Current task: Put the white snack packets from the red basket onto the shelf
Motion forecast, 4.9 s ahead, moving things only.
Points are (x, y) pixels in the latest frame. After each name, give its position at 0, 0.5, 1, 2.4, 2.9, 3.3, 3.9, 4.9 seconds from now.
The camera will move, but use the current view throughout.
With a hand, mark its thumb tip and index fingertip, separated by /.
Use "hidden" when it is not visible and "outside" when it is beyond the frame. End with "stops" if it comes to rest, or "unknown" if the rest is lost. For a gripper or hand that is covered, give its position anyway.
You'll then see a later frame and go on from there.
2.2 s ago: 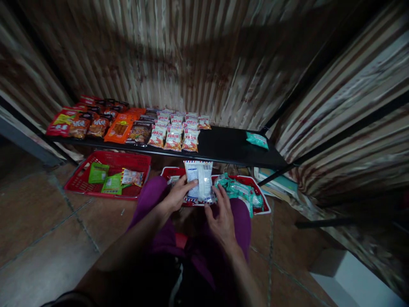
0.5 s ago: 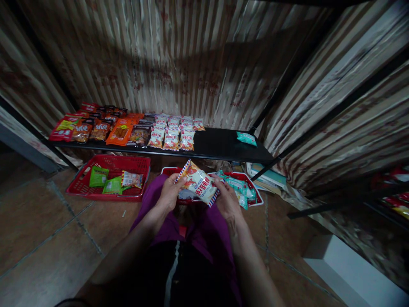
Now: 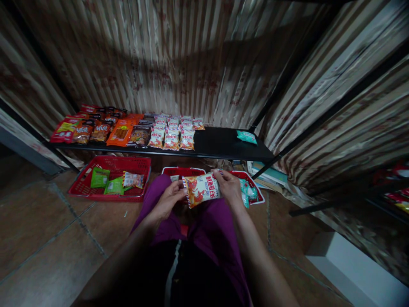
white snack packet with striped edges: (201, 189) (194, 194) (188, 182) (198, 190) (194, 190) (187, 179) (196, 176) (197, 178)
left hand: (206, 192)/(207, 188) (213, 195)/(214, 192) (207, 183)/(205, 182) (216, 184)/(216, 183) (208, 181)/(209, 184) (203, 170)/(204, 175) (212, 184)/(213, 182) (211, 185)/(209, 179)
right hand: (233, 174)/(230, 177) (217, 171)/(216, 170) (215, 187)/(214, 181) (224, 181)/(223, 181) (224, 178)/(220, 182) (214, 190)/(214, 183) (222, 185)/(220, 183) (223, 186)/(222, 183)

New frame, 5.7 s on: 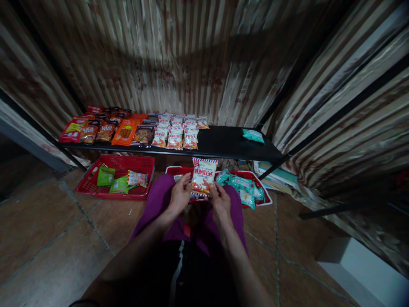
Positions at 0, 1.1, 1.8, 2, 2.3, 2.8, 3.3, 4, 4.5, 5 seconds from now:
white snack packet with striped edges: (203, 177) (205, 174) (199, 177) (201, 180) (200, 186) (204, 183) (203, 181) (199, 178) (206, 181) (207, 181)
left hand: (209, 188)/(211, 177) (214, 169)/(210, 165) (208, 169)/(207, 170) (210, 173)/(208, 173) (218, 173)/(217, 173) (215, 171)/(212, 174) (221, 180)/(219, 179) (216, 177)/(217, 177) (222, 184)/(222, 186) (221, 183)/(221, 182)
right hand: (230, 187)/(229, 183) (234, 191)/(233, 184) (238, 189)/(237, 186) (238, 190)/(238, 190) (238, 191)/(239, 189) (242, 191)/(241, 190) (237, 193)/(237, 193) (213, 200)/(226, 181) (238, 189)/(232, 188) (234, 187)/(233, 184)

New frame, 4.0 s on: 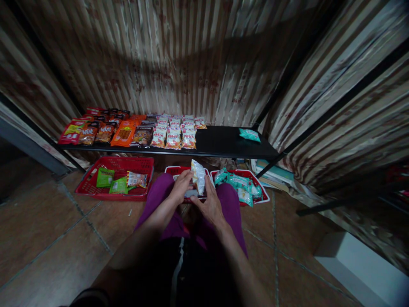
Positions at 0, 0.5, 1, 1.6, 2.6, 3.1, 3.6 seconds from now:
white snack packet with striped edges: (198, 177) (205, 178) (206, 177) (213, 173) (219, 130) (214, 127) (213, 128)
left hand: (215, 175)/(215, 175) (221, 182)/(221, 183) (220, 181)/(220, 180) (224, 176)/(221, 172) (229, 138)/(225, 132) (229, 136)/(225, 131) (228, 135)/(224, 132)
right hand: (212, 198)/(225, 179) (236, 187)/(231, 185) (233, 184)/(231, 182) (233, 180)/(233, 181) (233, 132)/(232, 134) (228, 129)/(227, 130) (226, 131)/(226, 132)

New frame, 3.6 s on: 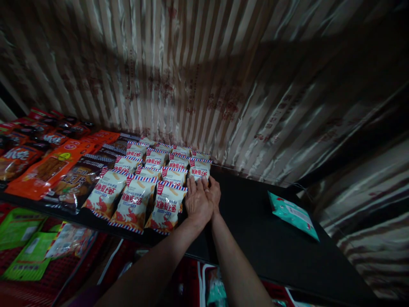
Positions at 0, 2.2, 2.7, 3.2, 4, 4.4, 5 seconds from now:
white snack packet with striped edges: hidden (121, 281) (127, 285) (135, 289) hidden hidden hidden
right hand: (223, 182)/(225, 179) outside unknown

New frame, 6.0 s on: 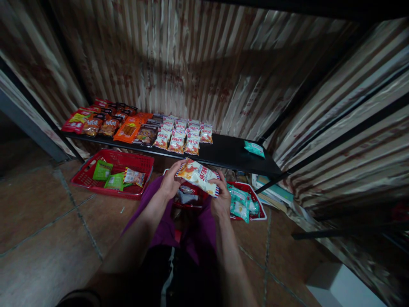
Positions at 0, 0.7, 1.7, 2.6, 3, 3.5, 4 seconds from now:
white snack packet with striped edges: (200, 177) (199, 172) (208, 180) (199, 189) (192, 176) (200, 173) (199, 172)
left hand: (201, 166)/(206, 164) (207, 174)/(203, 162) (219, 187)/(214, 189) (213, 171)/(211, 177) (201, 162)/(203, 167) (214, 164)/(212, 166) (216, 179)/(214, 178)
right hand: (225, 189)/(229, 186) (242, 183)/(242, 175) (240, 173)/(240, 175) (227, 178)/(227, 177) (220, 193)/(221, 189) (224, 190)/(226, 187) (227, 189)/(230, 189)

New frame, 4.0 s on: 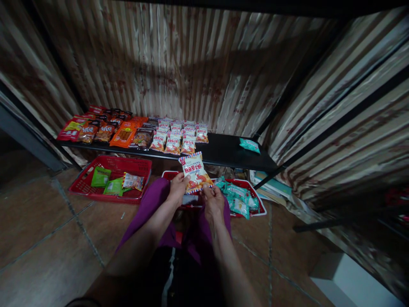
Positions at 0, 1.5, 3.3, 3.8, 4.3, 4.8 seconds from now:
white snack packet with striped edges: (195, 173) (199, 174) (192, 185) (197, 180) (193, 180) (192, 181)
left hand: (213, 179)/(211, 178) (202, 170)/(202, 166) (203, 169)/(203, 172) (206, 171)/(205, 174) (208, 173)/(207, 174) (208, 171)/(209, 176)
right hand: (224, 188)/(227, 188) (226, 196)/(219, 191) (230, 192)/(227, 189) (230, 190)/(229, 189) (223, 191)/(229, 181) (208, 197)/(215, 180)

